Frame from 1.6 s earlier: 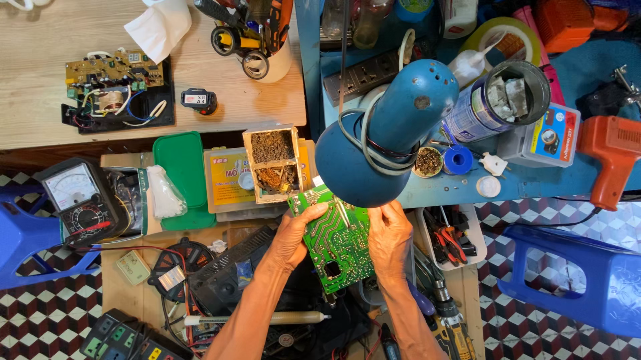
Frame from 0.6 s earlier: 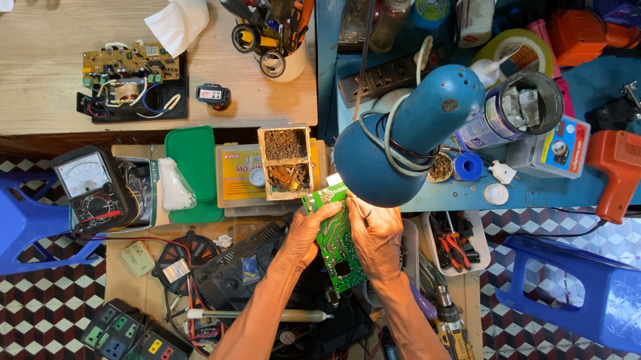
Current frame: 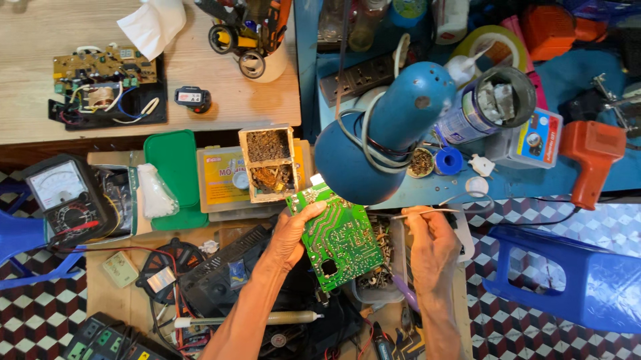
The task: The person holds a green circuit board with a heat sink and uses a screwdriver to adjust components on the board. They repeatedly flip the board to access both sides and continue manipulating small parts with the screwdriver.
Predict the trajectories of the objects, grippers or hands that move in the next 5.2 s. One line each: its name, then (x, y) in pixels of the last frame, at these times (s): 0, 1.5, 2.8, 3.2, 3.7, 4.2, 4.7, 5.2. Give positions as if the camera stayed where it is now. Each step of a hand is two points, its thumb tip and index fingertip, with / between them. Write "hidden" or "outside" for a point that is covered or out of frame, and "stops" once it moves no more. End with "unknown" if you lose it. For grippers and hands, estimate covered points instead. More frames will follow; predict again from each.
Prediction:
green circuit board with heat sink: (335, 234) (334, 242) (329, 242) (331, 242) (320, 234) (320, 227) (339, 230) (346, 229)
purple-handled screwdriver: (407, 293) (407, 293) (407, 293) (407, 293) (407, 293) (414, 282) (462, 311) (365, 322)
left hand: (320, 206)/(325, 195) (317, 218)/(321, 209) (322, 217)/(327, 206) (323, 216)/(329, 206) (305, 214)/(309, 201) (304, 210)/(307, 198) (323, 206)/(329, 195) (331, 205)/(338, 200)
right hand: (415, 218)/(408, 214) (367, 209)/(367, 205) (336, 208)/(337, 203) (337, 208)/(340, 201) (480, 273)/(458, 275) (415, 282)/(424, 279) (499, 288)/(508, 277) (448, 254)/(459, 239)

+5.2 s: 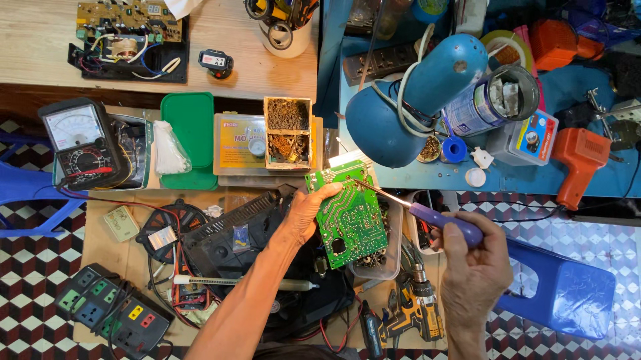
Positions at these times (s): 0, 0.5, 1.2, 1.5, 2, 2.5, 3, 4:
purple-handled screwdriver: (429, 215) (414, 207) (413, 206) (413, 206) (400, 201) (393, 197) stops
right hand: (451, 227)/(461, 215) (435, 216)/(446, 206) (434, 215)/(443, 205) (435, 215)/(444, 205) (414, 213)/(425, 192) (392, 198)/(409, 178) (391, 193)/(416, 169) (394, 195)/(414, 181)

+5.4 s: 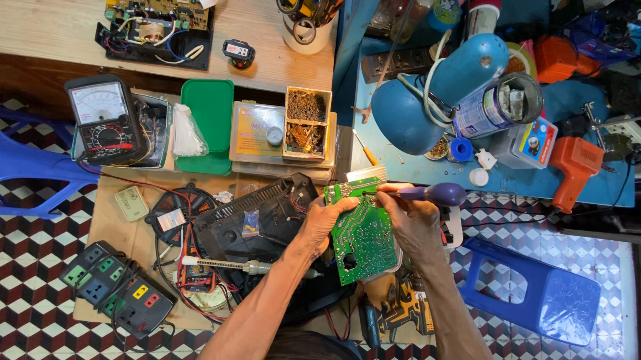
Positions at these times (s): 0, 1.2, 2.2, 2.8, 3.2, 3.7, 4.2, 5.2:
green circuit board with heat sink: (361, 228) (347, 233) (334, 233) (335, 231) (327, 238) (329, 248) (333, 247) (336, 247)
purple-handled screwdriver: (421, 193) (456, 224) (382, 233) stops
left hand: (353, 201)/(354, 194) (339, 208)/(343, 203) (319, 209)/(323, 204) (321, 207)/(324, 202) (312, 214)/(314, 209) (313, 224)/(316, 217) (319, 222)/(322, 217) (323, 220)/(326, 216)
right hand: (381, 196)/(382, 186) (420, 227)/(411, 227) (407, 163)/(404, 160) (405, 158)/(406, 161) (412, 175)/(414, 174) (409, 163)/(410, 156) (417, 164)/(418, 162) (418, 199)/(415, 193)

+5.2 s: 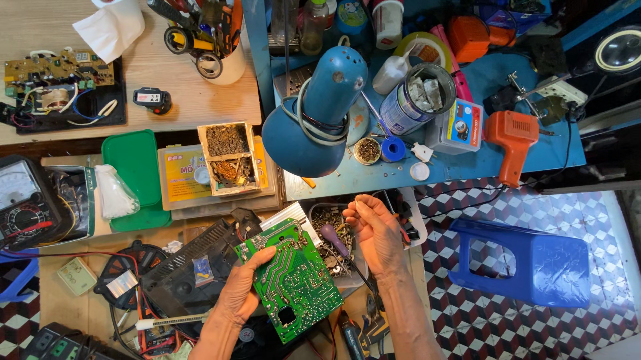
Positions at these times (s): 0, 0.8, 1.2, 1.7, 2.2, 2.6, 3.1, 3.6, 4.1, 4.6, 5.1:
small metal washer: hidden (385, 175) (385, 175) (385, 175) hidden hidden hidden (343, 179) hidden hidden hidden
left hand: (269, 251)/(276, 244) (271, 253)/(278, 245) (270, 255)/(276, 248) (274, 256)/(279, 249) (273, 257)/(281, 250) (275, 258)/(282, 250) (272, 262)/(278, 253) (271, 263)/(279, 254) (269, 265)/(276, 254) (271, 263)/(280, 256) (274, 259)/(284, 251)
right hand: (362, 206)/(359, 200) (383, 199)/(379, 196) (391, 183)/(392, 173) (381, 187)/(385, 177) (376, 195)/(377, 184) (379, 187)/(379, 184) (358, 179)/(356, 181) (354, 178)/(353, 181) (361, 178)/(359, 180) (380, 179)/(364, 185) (372, 186)/(360, 187)

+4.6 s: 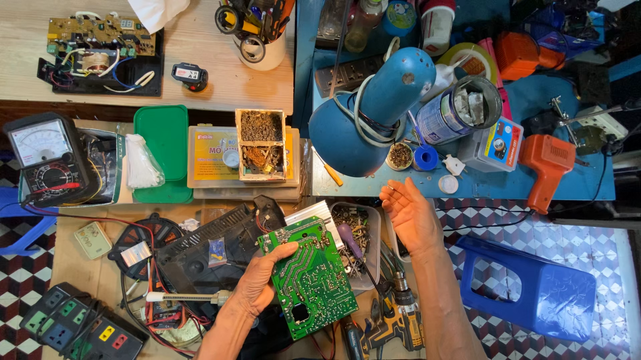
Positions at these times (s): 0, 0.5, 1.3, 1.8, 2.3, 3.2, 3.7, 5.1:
green circuit board with heat sink: (307, 273) (314, 269) (315, 269) (314, 269) (313, 270) (313, 271) (307, 269) (312, 287)
left hand: (292, 247)/(300, 242) (297, 244)/(306, 238) (295, 240)/(305, 235) (297, 242)/(307, 236) (299, 244)/(307, 238) (297, 246)/(307, 241) (290, 249)/(297, 240) (275, 250)/(267, 220)
right hand: (411, 181)/(392, 184) (403, 187)/(390, 185) (332, 224)/(329, 220) (326, 225)/(324, 221) (328, 225)/(327, 222) (330, 229)/(322, 220) (327, 234)/(320, 223) (314, 252)/(309, 245)

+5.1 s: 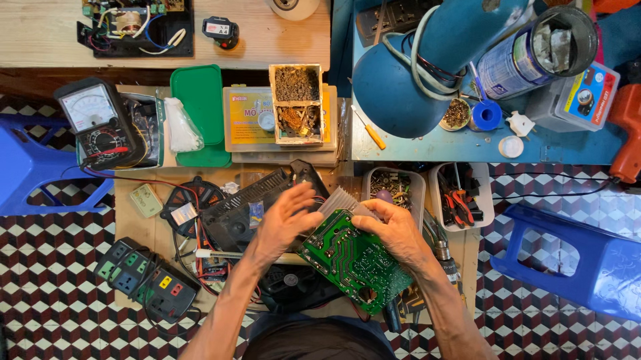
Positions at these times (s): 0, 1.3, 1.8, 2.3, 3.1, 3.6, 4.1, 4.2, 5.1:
green circuit board with heat sink: (353, 255) (361, 250) (368, 250) (363, 249) (375, 252) stops
left hand: (315, 216)/(307, 184) (330, 227)/(336, 219) (332, 230)/(337, 217) (329, 231)/(333, 218) (339, 274)/(342, 249) (330, 277)/(333, 250) stops
right hand: (355, 220)/(351, 212) (428, 202)/(424, 197) (415, 238)/(413, 221) (409, 234)/(406, 220) (431, 251)/(428, 226) (433, 258)/(433, 231) (430, 262)/(431, 234) (431, 263)/(432, 236) (433, 264)/(434, 241)

